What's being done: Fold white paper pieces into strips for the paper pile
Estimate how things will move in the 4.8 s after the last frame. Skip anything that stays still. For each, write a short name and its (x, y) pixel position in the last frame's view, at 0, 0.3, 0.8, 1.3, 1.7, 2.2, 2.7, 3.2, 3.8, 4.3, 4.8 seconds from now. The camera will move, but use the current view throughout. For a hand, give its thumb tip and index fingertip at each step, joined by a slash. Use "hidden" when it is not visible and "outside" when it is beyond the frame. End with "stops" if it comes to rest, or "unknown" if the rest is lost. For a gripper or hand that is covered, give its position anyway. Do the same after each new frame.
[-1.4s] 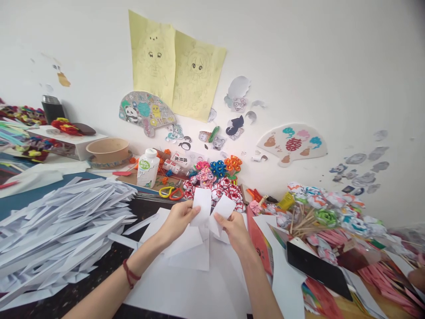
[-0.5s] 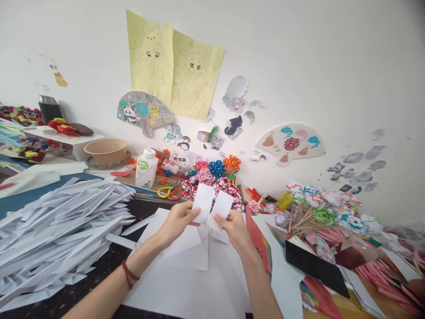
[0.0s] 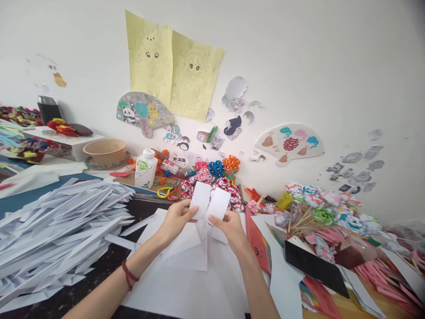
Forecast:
small folded white paper: (200, 201) (200, 202) (200, 202) (200, 203) (192, 193) (201, 207) (203, 210) (220, 226) hidden hidden hidden
small folded white paper: (218, 206) (219, 207) (220, 206) (219, 209) (228, 204) (213, 207) hidden hidden hidden hidden hidden
white paper rectangle: (184, 239) (184, 239) (184, 239) (184, 239) (184, 239) (184, 239) (184, 239) (189, 239) (200, 222) (203, 214) (203, 215)
left hand: (202, 208)/(204, 206) (201, 210)/(203, 209) (201, 208)/(206, 204) (202, 214)/(204, 209) (198, 206)/(201, 200) (199, 209)/(196, 216) (198, 208)/(196, 215) (195, 247)/(199, 222) (190, 220)/(203, 203) (199, 209)/(198, 201) (198, 217)/(206, 206)
right hand: (211, 217)/(209, 211) (212, 215)/(209, 210) (214, 215)/(209, 209) (212, 220)/(209, 212) (219, 215)/(216, 208) (210, 213)/(207, 225) (206, 216)/(207, 229) (231, 219)/(237, 231) (202, 221)/(203, 214) (216, 211)/(213, 208) (207, 213)/(202, 222)

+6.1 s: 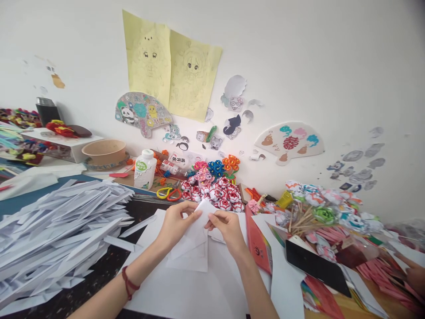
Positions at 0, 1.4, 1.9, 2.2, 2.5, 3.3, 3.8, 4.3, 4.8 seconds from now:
white paper rectangle: (199, 222) (199, 229) (200, 242) (200, 244) (212, 229) (205, 228) (204, 235) (205, 210) (204, 219)
left hand: (201, 210)/(202, 211) (200, 212)/(193, 224) (205, 220)/(201, 232) (203, 223)/(198, 233) (202, 228)/(200, 236) (199, 210)/(194, 219) (200, 213)/(196, 222) (195, 205)/(195, 210) (201, 211)/(195, 222)
right hand: (211, 213)/(207, 223) (210, 218)/(210, 228) (209, 216)/(209, 220) (212, 218)/(212, 227) (224, 212)/(224, 220) (214, 220)/(214, 225) (210, 226)/(210, 232) (211, 214)/(207, 216) (211, 215)/(209, 223)

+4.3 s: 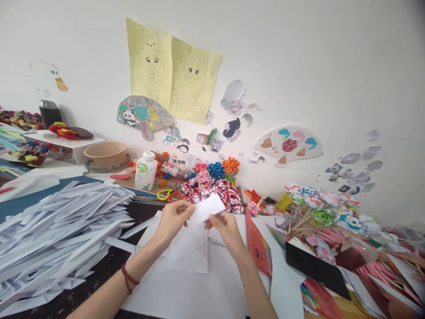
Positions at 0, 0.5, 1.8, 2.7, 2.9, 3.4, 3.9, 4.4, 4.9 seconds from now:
white paper rectangle: (205, 212) (204, 220) (203, 230) (202, 232) (200, 232) (199, 235) (201, 237) stops
left hand: (196, 206)/(195, 211) (202, 212)/(196, 223) (206, 217)/(205, 225) (206, 216)/(205, 222) (201, 211)/(202, 205) (202, 213)/(206, 213) (202, 213)/(201, 216) stops
right hand: (211, 216)/(207, 217) (211, 217)/(209, 224) (210, 216)/(211, 222) (211, 215)/(209, 219) (208, 216)/(207, 221) (207, 218)/(205, 223) (205, 219)/(203, 223) (203, 220)/(203, 225) (204, 220)/(204, 227)

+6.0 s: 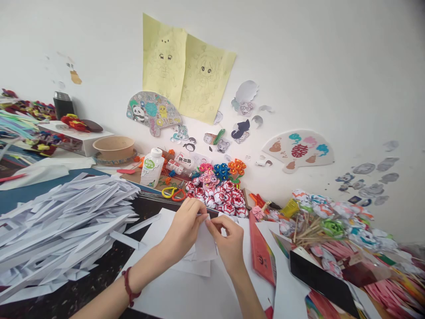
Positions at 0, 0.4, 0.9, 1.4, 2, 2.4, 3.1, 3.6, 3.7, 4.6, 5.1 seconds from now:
white paper rectangle: (205, 239) (207, 236) (206, 240) (204, 247) (210, 236) (211, 235) (223, 229) (225, 227) (225, 225) (223, 227) (224, 224)
left hand: (203, 213)/(206, 219) (209, 212)/(208, 214) (210, 212)/(207, 220) (211, 216)/(202, 227) (216, 221)/(206, 231) (215, 225)/(205, 233) (216, 225)/(209, 238) (212, 227)/(210, 235) (210, 228)/(209, 235) (212, 223)/(211, 232) (211, 217)/(212, 226)
right hand: (210, 221)/(209, 228) (215, 219)/(214, 225) (217, 220)/(221, 228) (215, 221)/(215, 231) (222, 217)/(220, 227) (226, 216)/(224, 226) (236, 212)/(233, 220) (239, 211)/(236, 220) (245, 210)/(242, 217) (237, 211)/(235, 222) unknown

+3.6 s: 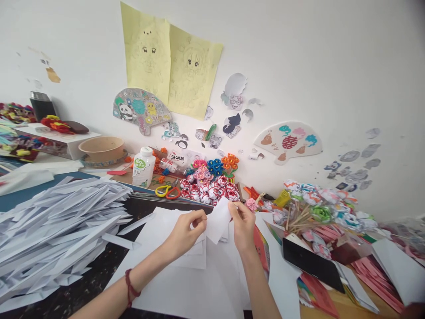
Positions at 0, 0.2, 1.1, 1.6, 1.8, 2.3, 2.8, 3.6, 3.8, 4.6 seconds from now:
white paper rectangle: (217, 221) (218, 219) (215, 221) (217, 218) (217, 217) (210, 229) (209, 227) (212, 223) (210, 227) (205, 213)
left hand: (204, 222)/(202, 229) (203, 223)/(202, 230) (204, 218)/(203, 227) (203, 213)/(204, 221) (205, 211)/(206, 220) (204, 220)/(204, 228) (202, 224)/(204, 231) (199, 210)/(200, 216) (206, 220)/(205, 223) (200, 211)/(198, 218)

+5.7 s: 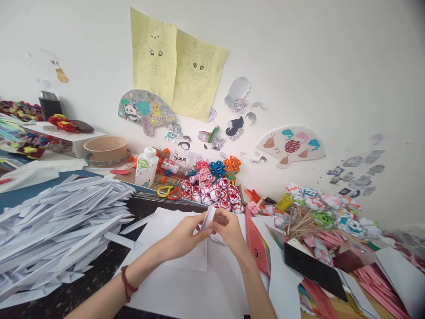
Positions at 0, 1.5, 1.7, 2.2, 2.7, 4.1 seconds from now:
white paper rectangle: (208, 220) (214, 223) (211, 220) (211, 227) (215, 231) (217, 231)
left hand: (213, 228)/(219, 224) (206, 211)/(208, 211) (204, 214)/(205, 217) (204, 219)/(206, 225) (203, 227)/(203, 233) (205, 231)/(206, 236)
right hand: (209, 222)/(211, 218) (219, 216)/(218, 208) (224, 217)/(222, 204) (219, 215)/(216, 217) (226, 214)/(224, 218) (224, 215)/(224, 220)

